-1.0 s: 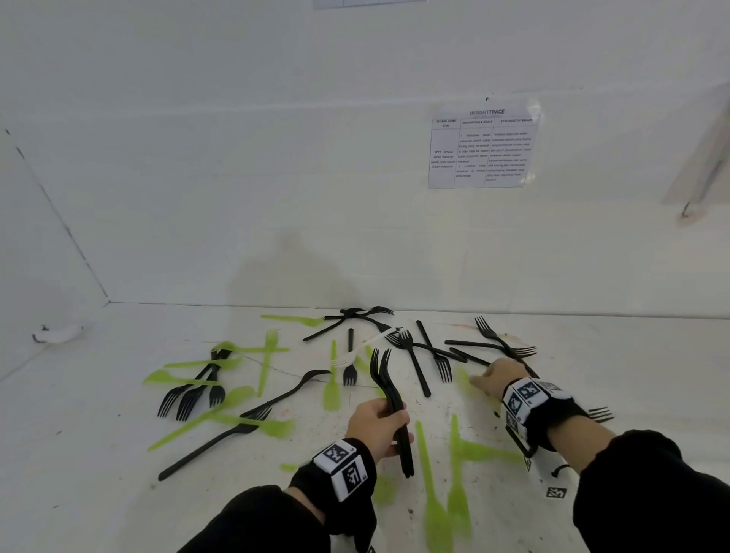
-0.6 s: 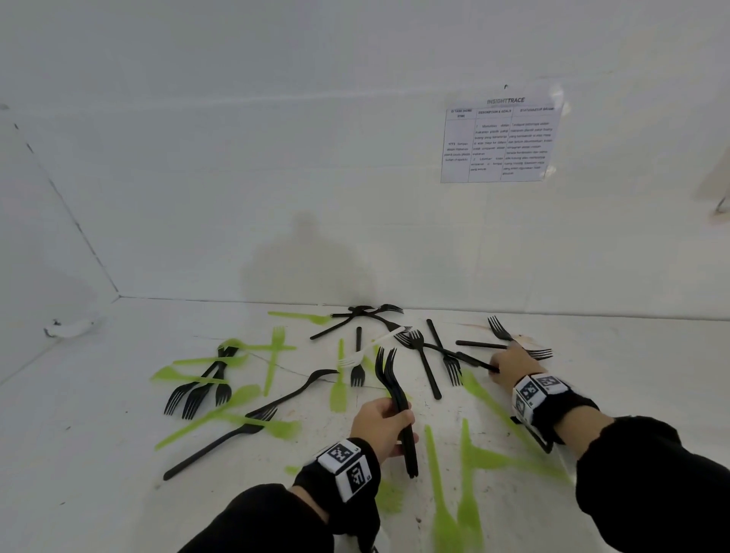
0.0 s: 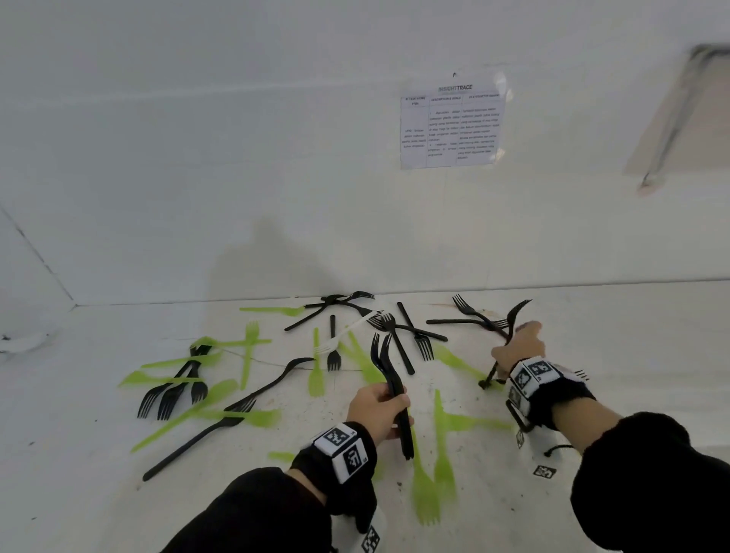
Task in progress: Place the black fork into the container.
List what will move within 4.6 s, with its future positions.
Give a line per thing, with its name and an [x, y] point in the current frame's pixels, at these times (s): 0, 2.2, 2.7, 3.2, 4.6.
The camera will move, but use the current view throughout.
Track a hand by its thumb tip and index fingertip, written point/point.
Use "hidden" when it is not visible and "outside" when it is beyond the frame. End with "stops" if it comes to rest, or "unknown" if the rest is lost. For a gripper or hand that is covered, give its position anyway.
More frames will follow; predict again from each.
bunch of black plastic forks: [396, 393] [394, 361] [389, 359] [389, 360] [388, 405]
black plastic fork: [479, 316] hidden [464, 288] [406, 328] [409, 383]
left hand: [405, 395]/[407, 390] [404, 365]/[405, 364] [399, 365]/[400, 364] [398, 361]/[404, 361] [402, 409]/[408, 400]

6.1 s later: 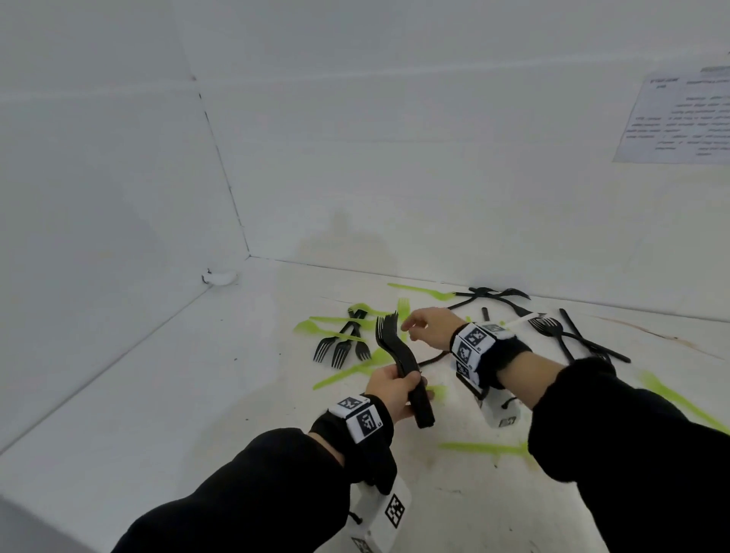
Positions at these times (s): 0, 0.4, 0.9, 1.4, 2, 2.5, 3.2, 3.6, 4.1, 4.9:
bunch of black plastic forks: [406, 368] [393, 374] [395, 372] [413, 358] [494, 376] [543, 394] [583, 407] [588, 406] [584, 405] [550, 391]
small bunch of black forks: [346, 341] [346, 341] [353, 333] [437, 266] [517, 365] [576, 395] [617, 405] [618, 405] [614, 403] hidden
left hand: [416, 374]/[421, 376] [400, 380]/[405, 377] [402, 379]/[406, 376] [424, 369]/[427, 362] [507, 386]/[513, 376] [562, 405]/[562, 397] [600, 413]/[605, 414] [603, 414]/[614, 412] [605, 419]/[599, 414] [548, 389]/[571, 397]
right hand: [409, 326]/[404, 329] [387, 315]/[350, 314] [373, 320]/[369, 321] [434, 274]/[433, 281] [513, 376]/[497, 369] [561, 390]/[550, 379] [618, 399]/[593, 387] [611, 402]/[600, 388] [597, 402]/[575, 406] [554, 390]/[551, 382]

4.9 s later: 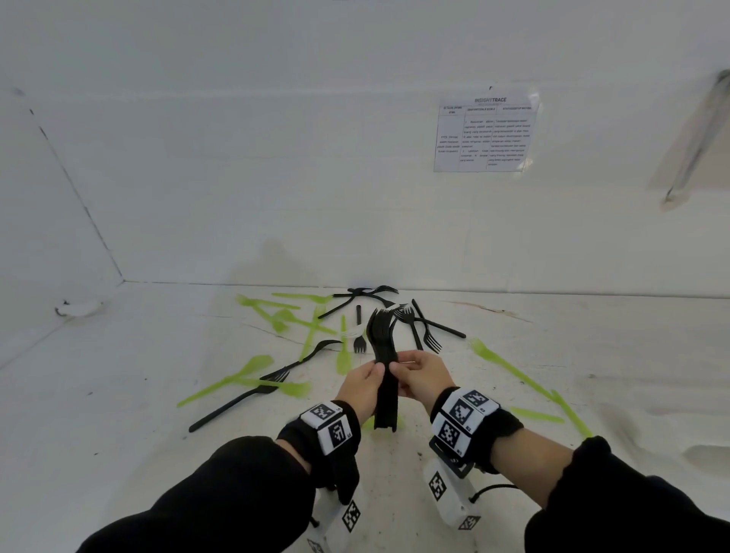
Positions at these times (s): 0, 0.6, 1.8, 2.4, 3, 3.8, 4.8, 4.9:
bunch of black plastic forks: [386, 368] [341, 364] [348, 371] [372, 359] [375, 358] [382, 360] [392, 369] [389, 369]
black plastic fork: [302, 360] [302, 360] [412, 298] hidden hidden hidden hidden hidden
black plastic fork: [414, 331] [414, 331] [414, 331] [414, 331] [408, 328] [407, 371] stops
left hand: [383, 366]/[399, 370] [344, 369]/[354, 364] [354, 377]/[360, 374] [377, 365]/[382, 361] [380, 364]/[385, 360] [386, 365]/[392, 358] [403, 382]/[405, 370] [401, 381]/[402, 370]
right hand: [390, 366]/[389, 361] [344, 355]/[343, 355] [405, 289]/[422, 271] [407, 332]/[422, 330] [402, 334]/[411, 331] [392, 354]/[394, 352] [400, 365]/[408, 361] [397, 365]/[405, 363]

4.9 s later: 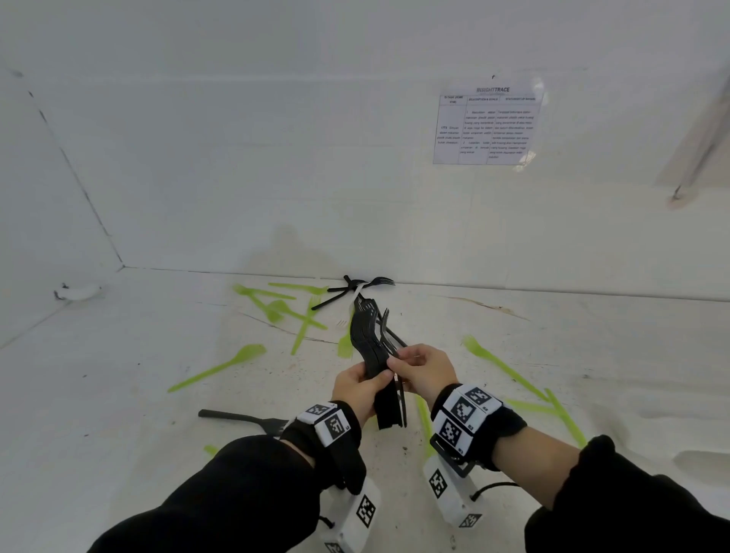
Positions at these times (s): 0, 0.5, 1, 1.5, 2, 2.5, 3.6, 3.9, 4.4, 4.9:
bunch of black plastic forks: [378, 363] [363, 359] [364, 356] [359, 353] [354, 357] [351, 358] [352, 357] [347, 351] [264, 358] [211, 369]
black plastic fork: [246, 418] [246, 418] [246, 418] [246, 418] [246, 418] [246, 418] [246, 418] [246, 418] [246, 418] [255, 387]
black plastic fork: [377, 290] [377, 290] [377, 290] [377, 290] [377, 290] [377, 290] [374, 306] [376, 282] [241, 369] [80, 412]
left hand: [389, 374]/[391, 363] [375, 368]/[375, 360] [375, 365]/[373, 358] [371, 361]/[368, 355] [365, 364]/[362, 359] [361, 364]/[359, 359] [362, 364]/[360, 358] [358, 359]/[356, 354] [275, 365]/[275, 364] [224, 381]/[219, 379]
right hand: [386, 359]/[394, 357] [380, 337]/[375, 345] [393, 326]/[373, 323] [392, 290]/[383, 288] [384, 304]/[384, 307] [413, 316]/[385, 289] [391, 340]/[381, 334] [400, 310]/[403, 311] [294, 383]/[294, 390] [278, 382]/[285, 381]

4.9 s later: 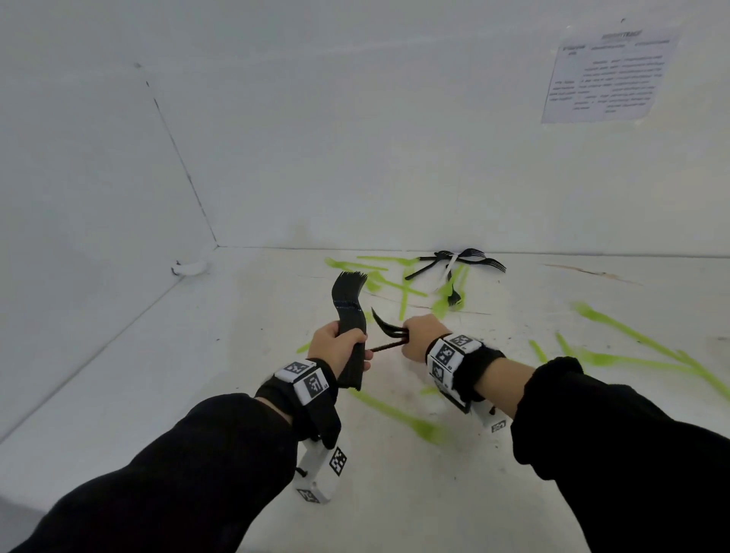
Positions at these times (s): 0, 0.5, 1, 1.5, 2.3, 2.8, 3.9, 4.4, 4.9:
bunch of black plastic forks: [351, 327] [401, 333] [467, 338] [517, 349] [548, 346] [532, 330] [499, 319] stops
black plastic fork: [388, 345] [438, 327] [505, 335] [564, 350] [585, 341] hidden hidden hidden hidden
black plastic fork: [390, 327] [448, 291] [486, 311] hidden hidden hidden hidden hidden hidden
left hand: [363, 338]/[361, 336] [411, 336]/[411, 338] [480, 343]/[485, 336] [534, 355]/[535, 348] [558, 350]/[560, 340] [545, 333]/[540, 323] [517, 322]/[509, 316] stops
right hand: [406, 341]/[408, 341] [436, 313]/[445, 298] [480, 323]/[480, 319] [533, 336]/[525, 331] [555, 339]/[547, 330] [541, 319]/[531, 316] [505, 279]/[496, 272] [508, 281]/[494, 276] [508, 278]/[504, 272]

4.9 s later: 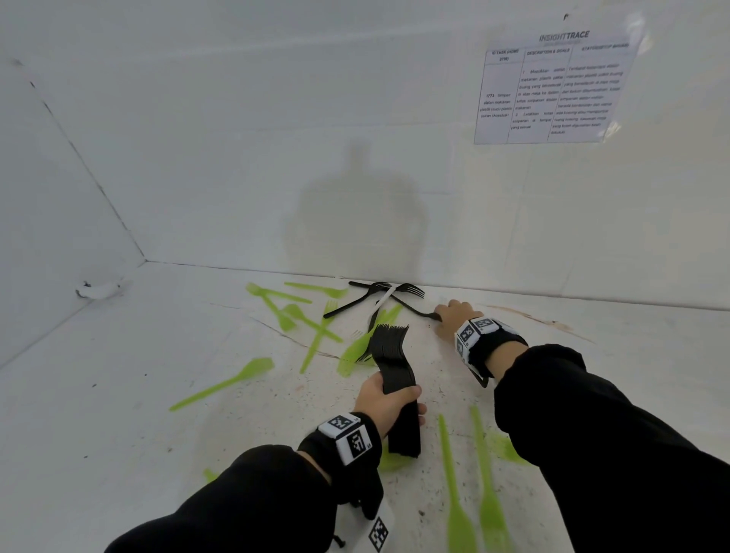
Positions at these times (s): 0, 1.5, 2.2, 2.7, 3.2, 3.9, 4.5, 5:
bunch of black plastic forks: [398, 388] [444, 402] [646, 383] outside outside outside outside outside
left hand: [420, 391]/[410, 384] [478, 424]/[467, 407] outside/[692, 417] outside/[728, 459] outside/[723, 460] outside/[725, 460] outside/[728, 458] outside/[622, 438]
right hand: [438, 324]/[439, 313] [446, 375]/[446, 377] [707, 432]/[681, 366] outside outside outside outside [574, 371]/[562, 368]

